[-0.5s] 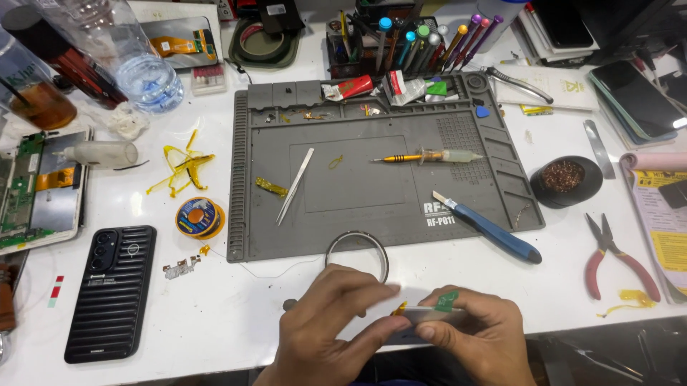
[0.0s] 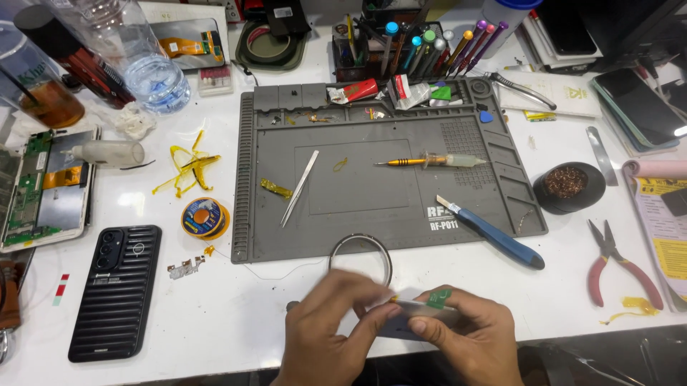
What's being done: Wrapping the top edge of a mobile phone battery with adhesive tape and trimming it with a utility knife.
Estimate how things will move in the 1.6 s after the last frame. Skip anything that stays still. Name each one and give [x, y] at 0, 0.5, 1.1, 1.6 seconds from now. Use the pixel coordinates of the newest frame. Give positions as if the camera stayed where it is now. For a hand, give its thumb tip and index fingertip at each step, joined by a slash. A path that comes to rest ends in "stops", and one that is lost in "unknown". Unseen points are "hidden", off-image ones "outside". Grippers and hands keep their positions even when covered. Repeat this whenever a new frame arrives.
silver phone battery: [421, 321] [420, 300] [437, 314] [440, 330]
left hand: [395, 302]/[388, 298] [375, 279]/[366, 231] [408, 312]/[397, 291] [372, 280]/[396, 274]
right hand: [411, 321]/[414, 313] [419, 295]/[420, 290] [428, 320]/[435, 308] [434, 376]/[432, 350]

